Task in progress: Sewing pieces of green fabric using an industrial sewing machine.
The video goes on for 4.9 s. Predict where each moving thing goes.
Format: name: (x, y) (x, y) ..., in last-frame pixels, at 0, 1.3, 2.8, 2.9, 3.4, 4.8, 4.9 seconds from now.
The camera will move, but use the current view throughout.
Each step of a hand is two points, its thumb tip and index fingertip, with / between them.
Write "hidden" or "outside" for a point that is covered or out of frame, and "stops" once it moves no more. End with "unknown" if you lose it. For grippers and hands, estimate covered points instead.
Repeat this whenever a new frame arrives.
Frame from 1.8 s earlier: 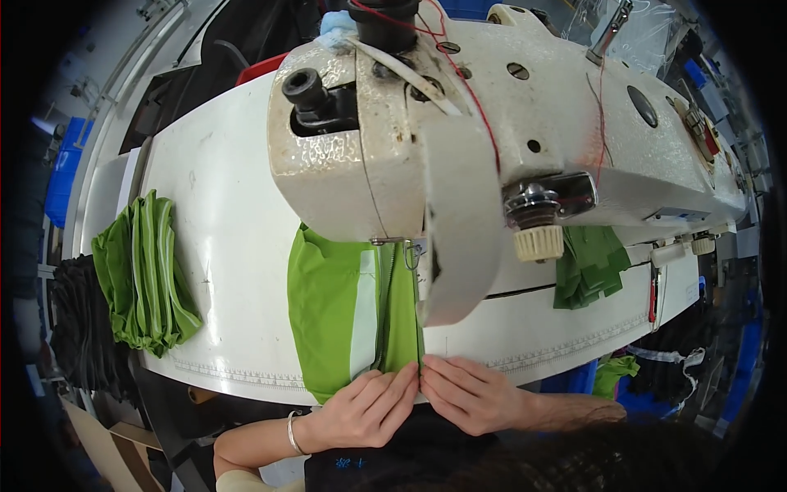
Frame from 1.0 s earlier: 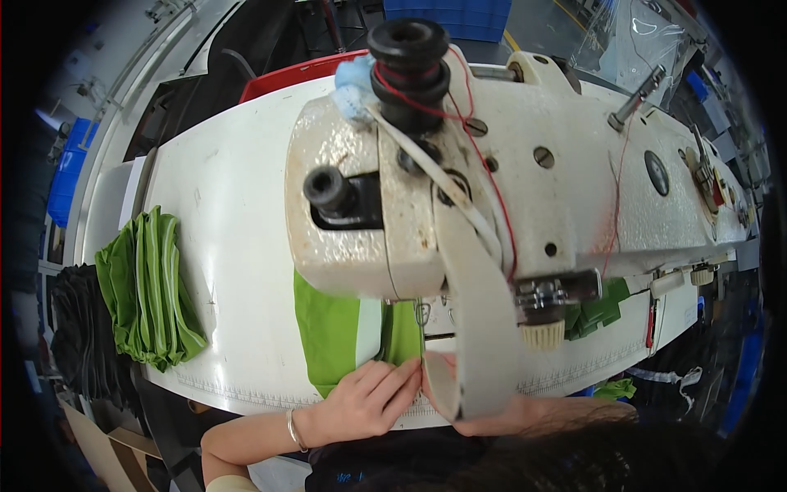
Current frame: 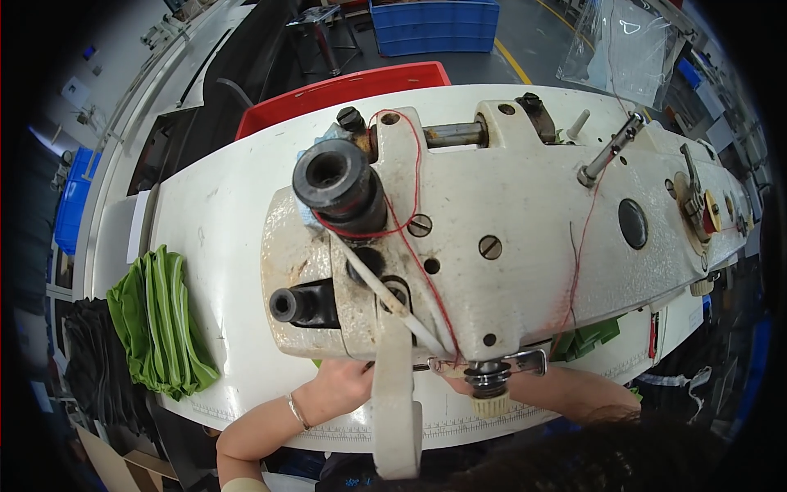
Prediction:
green fabric piece with reflective stripe: (318, 363) (303, 318) (629, 432) (618, 419) stops
left hand: (379, 370)/(393, 347) (380, 367)/(400, 348) (430, 468)/(451, 442) (436, 458)/(454, 434) (193, 446)/outside (117, 369)/(113, 364) (120, 373)/(112, 368)
right hand: (435, 360)/(443, 360) (456, 345)/(451, 340) (620, 446)/(642, 423) (594, 419)/(614, 396) (585, 406)/(597, 389) (166, 374)/(164, 356) (151, 374)/(149, 361)

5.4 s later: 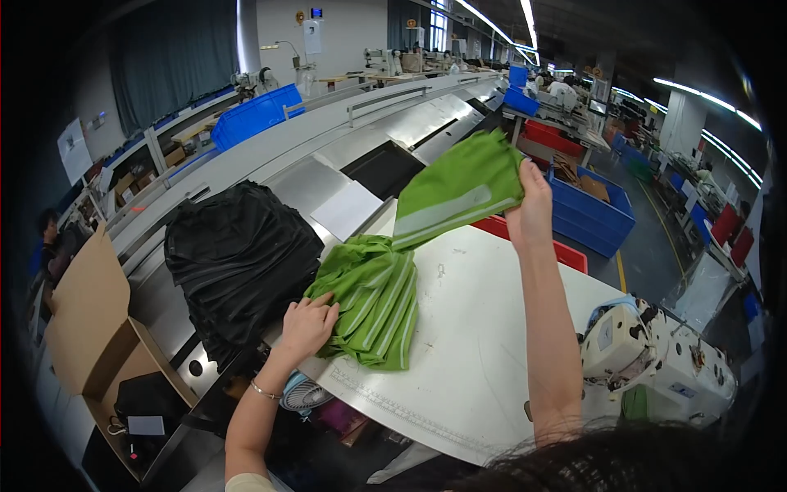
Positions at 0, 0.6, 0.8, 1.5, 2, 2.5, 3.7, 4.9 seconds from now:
green fabric piece with reflective stripe: (459, 188) (490, 400) (478, 391) (480, 410) (500, 415) (501, 415) (549, 380) (551, 385)
left hand: (336, 311)/(328, 319) (502, 413)/(498, 407) (479, 402)/(479, 395) (462, 385)/(472, 376) (461, 392)/(468, 382) (524, 363)/(526, 360) (515, 333)/(523, 320) (581, 473)/(600, 446)
right hand: (528, 160)/(510, 153) (426, 462)/(427, 448) (414, 463)/(412, 442) (493, 428)/(491, 417) (500, 443)/(489, 429) (481, 441)/(473, 418) (537, 440)/(539, 420) (582, 478)/(577, 467)

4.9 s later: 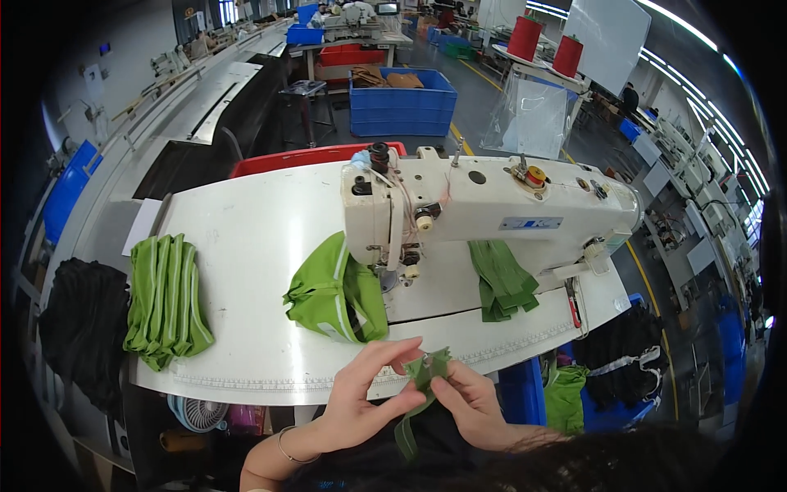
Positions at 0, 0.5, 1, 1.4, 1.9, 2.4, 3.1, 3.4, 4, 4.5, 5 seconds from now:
green fabric piece with reflective stripe: (336, 293) (336, 293) (336, 293) (336, 293) (325, 271) (297, 260) (296, 251) (293, 259) (286, 260) stops
dark green zipper: (421, 387) (389, 390) (391, 435) (389, 429) (400, 358) (408, 406) (390, 351) (388, 343) (385, 358) stops
left hand: (417, 384)/(418, 344) (375, 396)/(378, 386) (200, 402)/(205, 400) (378, 430)/(381, 427) (345, 341)/(350, 314) (360, 324)/(369, 311) (349, 322)/(359, 304) (350, 334)/(361, 316) (348, 340)/(362, 319) stops
right hand: (436, 385)/(418, 374) (395, 393)/(398, 382) (581, 366)/(569, 366) (383, 447)/(374, 432) (410, 371)/(388, 346) (406, 340)/(404, 334) (412, 348)/(404, 342) (389, 337)/(379, 333) (391, 355)/(394, 352) stops

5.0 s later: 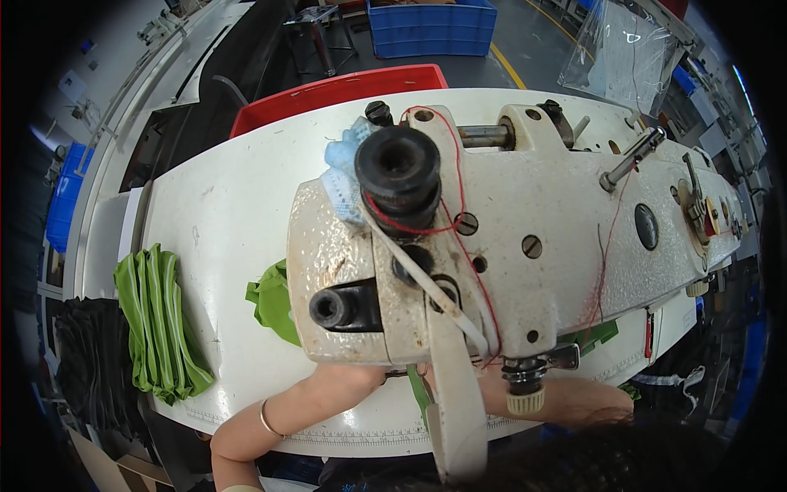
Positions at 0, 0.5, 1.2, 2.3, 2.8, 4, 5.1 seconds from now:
green fabric piece with reflective stripe: (272, 301) (284, 316) (284, 292) (283, 350) (293, 364) (341, 384) (343, 396)
dark green zipper: (419, 391) (423, 400) (428, 403) hidden hidden (428, 450) (429, 450)
left hand: (378, 360)/(395, 345) (387, 363)/(404, 343) (386, 346)/(399, 326) (372, 377)/(386, 355) (387, 388)/(401, 366) (360, 452)/(357, 446) (369, 461)/(361, 451)
right hand: (432, 387)/(429, 384) (433, 380)/(422, 374) (456, 345)/(436, 333) (444, 382)/(437, 371) (441, 389)/(426, 373) (424, 484)/(413, 447) (454, 468)/(434, 453)

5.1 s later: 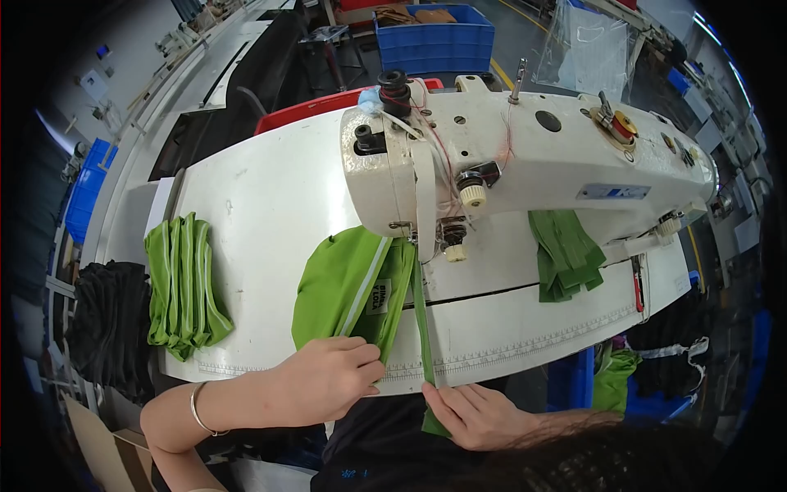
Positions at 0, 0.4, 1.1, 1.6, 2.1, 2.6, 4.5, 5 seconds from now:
green fabric piece with reflective stripe: (353, 293) (352, 295) (354, 294) (351, 292) (354, 295) (357, 295) (364, 309) (347, 283)
dark green zipper: (424, 338) (421, 325) (408, 327) (408, 327) (408, 327) (408, 327) (415, 334) (418, 331)
red-handled thread snips: (638, 287) (638, 287) (563, 335) (410, 370) (420, 372) (421, 372) (627, 288) (627, 288)
left hand: (372, 388)/(365, 376) (358, 391)/(355, 381) (360, 386)/(355, 370) (360, 385)/(358, 365) (369, 391)/(368, 369) (371, 395)/(371, 373) (390, 398)/(401, 385) (325, 336)/(343, 318)
right hand: (455, 409)/(434, 384) (435, 428)/(436, 395) (565, 340)/(555, 328) (404, 384)/(410, 361) (411, 386)/(410, 371) (413, 389)/(413, 378) (437, 398)/(426, 382) (445, 414)/(435, 394)

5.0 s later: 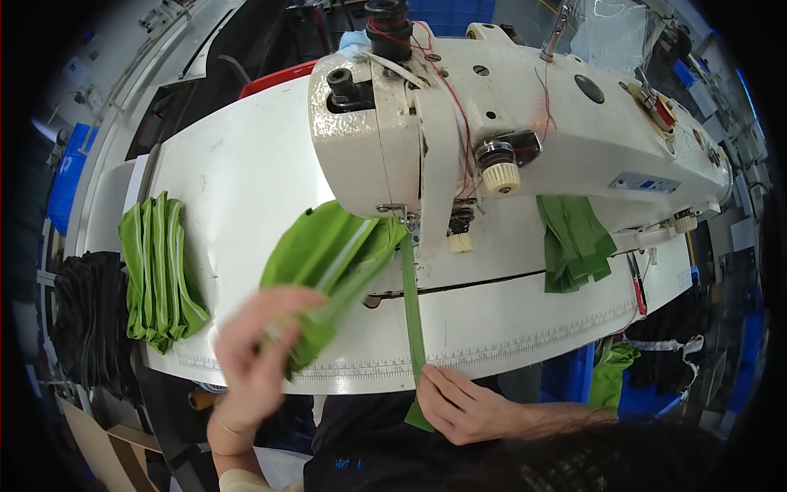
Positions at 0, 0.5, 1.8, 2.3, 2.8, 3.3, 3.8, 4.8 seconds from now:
green fabric piece with reflective stripe: (330, 271) (357, 298) (355, 299) (357, 301) (356, 304) (366, 301) (294, 217) hidden
dark green zipper: (413, 326) (421, 327) (420, 323) (422, 323) (421, 325) (430, 309) (407, 293) (445, 334)
left hand: (305, 334)/(325, 314) (390, 399)/(403, 381) (387, 402)/(401, 381) (391, 403)/(409, 377) (393, 402)/(410, 376) (394, 383)/(412, 353) (386, 298)/(403, 275) (372, 309)/(394, 282)
right hand: (440, 409)/(430, 389) (440, 411)/(431, 389) (441, 415)/(432, 391) (440, 417)/(432, 393) (441, 418)/(434, 394) (438, 406)/(431, 374) (432, 312)/(416, 300) (434, 317)/(429, 310)

